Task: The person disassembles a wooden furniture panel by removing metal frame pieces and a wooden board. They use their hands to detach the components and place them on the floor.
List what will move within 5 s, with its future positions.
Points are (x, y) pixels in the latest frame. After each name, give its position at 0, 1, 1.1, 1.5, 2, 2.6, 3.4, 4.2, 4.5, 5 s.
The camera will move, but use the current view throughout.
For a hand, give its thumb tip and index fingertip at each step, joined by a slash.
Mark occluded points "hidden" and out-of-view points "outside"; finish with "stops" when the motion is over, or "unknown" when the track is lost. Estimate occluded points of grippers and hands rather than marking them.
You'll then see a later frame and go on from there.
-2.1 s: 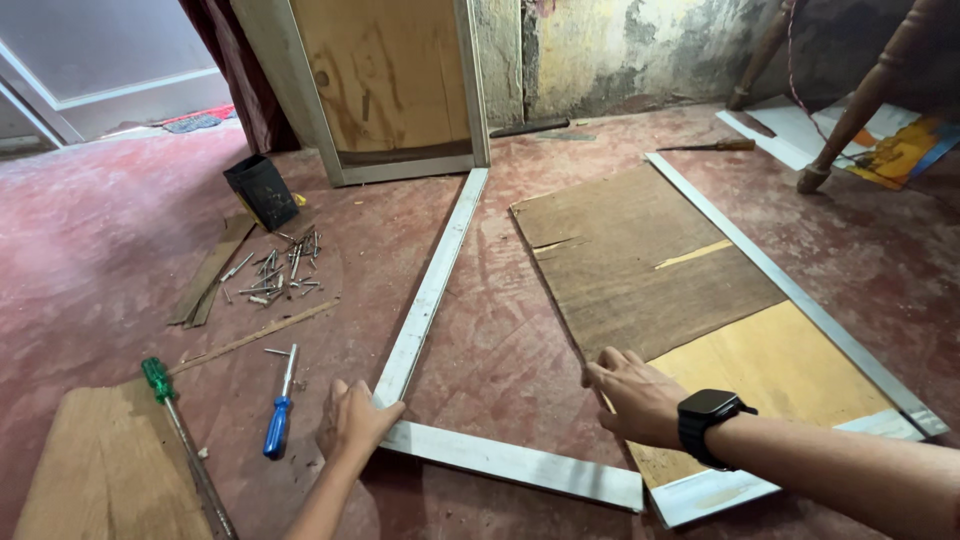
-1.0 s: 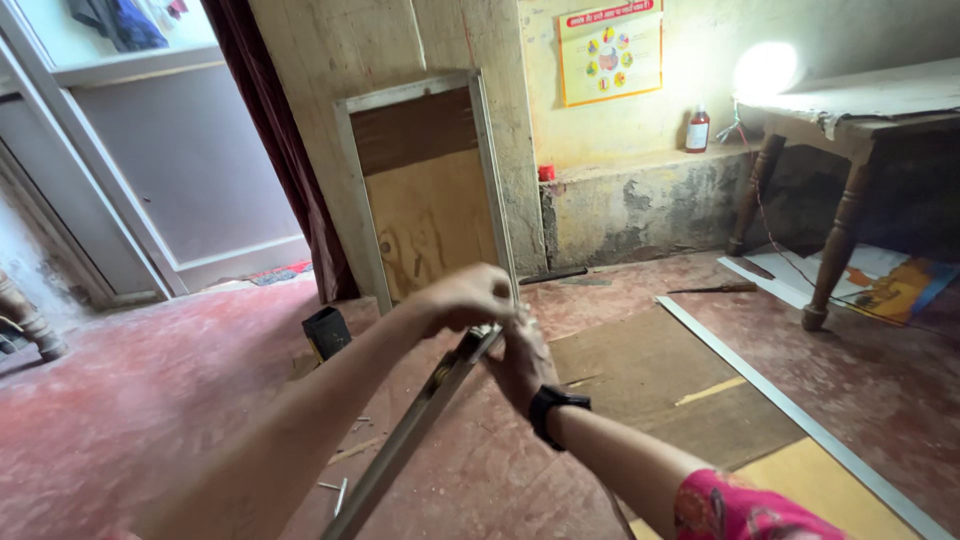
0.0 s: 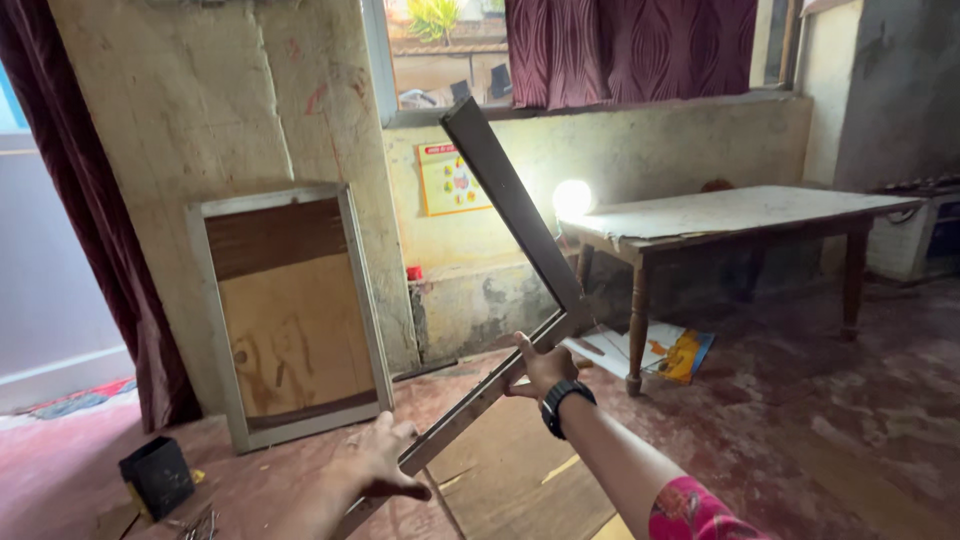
L-shaped aluminium frame piece: (465, 413) (410, 491) (423, 493) (432, 505) outside outside outside outside outside outside
two-tone plywood panel with aluminium edging on two sides: (533, 488) (533, 488) (533, 488) (533, 488) (533, 488) (533, 488) (533, 488) (546, 521) (547, 517) (551, 504)
left hand: (422, 497)/(412, 428) (404, 428)/(423, 466) (397, 440)/(417, 471) (403, 465)/(423, 482) (420, 502)/(421, 512) outside outside outside outside outside
right hand: (511, 340)/(533, 357) (460, 436)/(465, 462) (443, 462)/(439, 506) (451, 514)/outside outside outside outside outside outside outside

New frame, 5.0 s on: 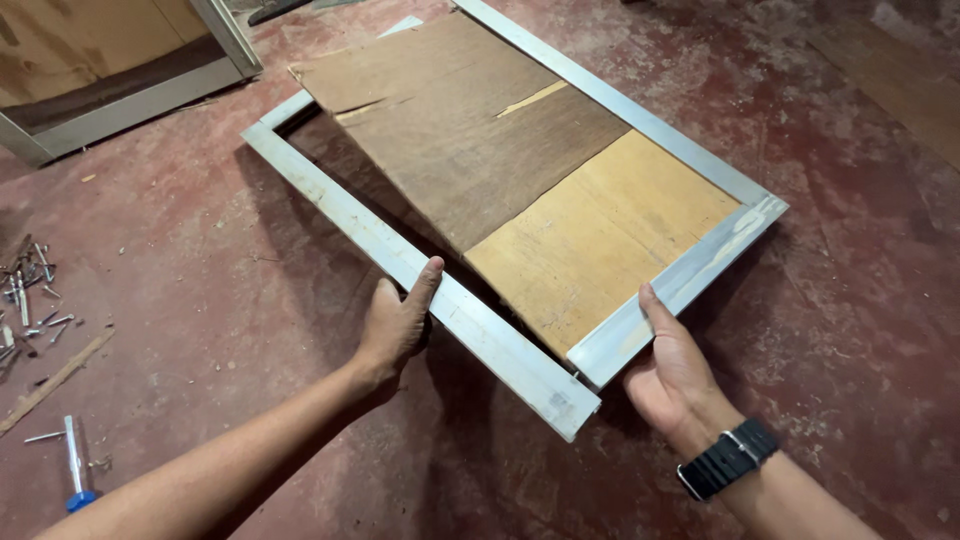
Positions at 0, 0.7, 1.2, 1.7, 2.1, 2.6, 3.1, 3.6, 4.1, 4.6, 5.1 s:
two-tone plywood panel with aluminium edging on two sides: (525, 168) (531, 158) (532, 165) (530, 165) (537, 165) stops
left hand: (437, 260)/(423, 302) (443, 246)/(426, 292) (438, 248)/(424, 290) (443, 249)/(431, 278) (445, 252)/(435, 284) (446, 251)/(437, 279) (446, 250)/(437, 281) (446, 251)/(436, 286) (448, 248)/(436, 281) (453, 256)/(443, 293) (459, 274)/(453, 308)
right hand: (645, 285)/(624, 283) (650, 272)/(637, 272) (649, 276)/(636, 271) (648, 278)/(634, 273) (651, 277)/(639, 271) (650, 277)/(637, 268) (653, 279)/(640, 269) (656, 279)/(646, 270) (656, 279)/(644, 270) (634, 289)/(629, 285) (624, 303)/(617, 301)

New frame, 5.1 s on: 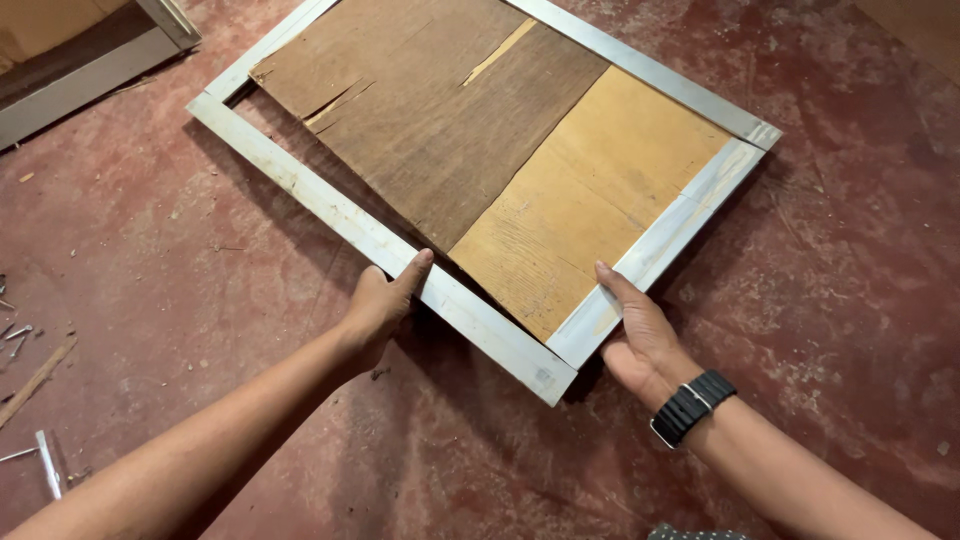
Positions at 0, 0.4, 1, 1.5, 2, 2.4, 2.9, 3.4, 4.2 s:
L-shaped aluminium frame piece: (360, 233) (360, 230) (348, 216) (354, 207) stops
two-tone plywood panel with aluminium edging on two sides: (502, 132) (497, 140) (505, 134) (507, 128) (536, 83) (557, 58) (555, 73) (555, 68) (530, 79)
left hand: (428, 251)/(426, 287) (391, 237)/(381, 303) (410, 234)/(396, 231) (405, 191)/(397, 237) (437, 86)/(433, 122) (460, 64)/(458, 106) (459, 89)/(451, 130) (459, 83)/(455, 122) (443, 56)/(442, 98)
right hand: (600, 266)/(594, 264) (602, 270)/(590, 268) (605, 267)/(597, 270) (612, 257)/(607, 257) (721, 180)/(685, 185) (779, 171)/(724, 180) (752, 104)/(734, 116) (786, 122)/(785, 116) (771, 113)/(754, 97)

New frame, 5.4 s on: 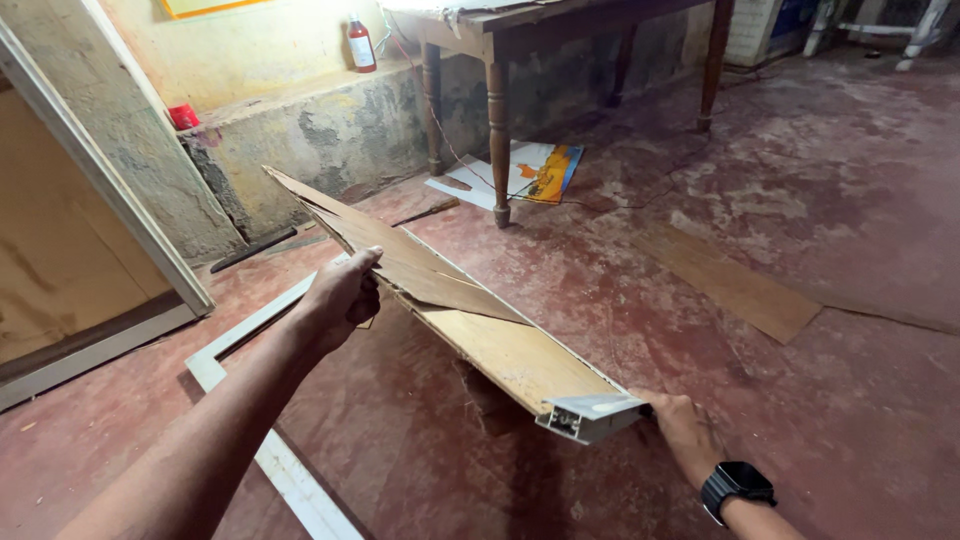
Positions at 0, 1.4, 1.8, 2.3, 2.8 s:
two-tone plywood panel with aluminium edging on two sides: (442, 300) (517, 258) (513, 260) (491, 283) (482, 290)
left hand: (376, 249)/(363, 269) (460, 145)/(467, 180) (469, 135)/(472, 175) (451, 152)/(446, 204) (434, 213)/(435, 166)
right hand: (652, 410)/(630, 389) (632, 402)/(644, 392) (631, 415)/(634, 407) (627, 431)/(624, 413) (638, 432)/(641, 421)

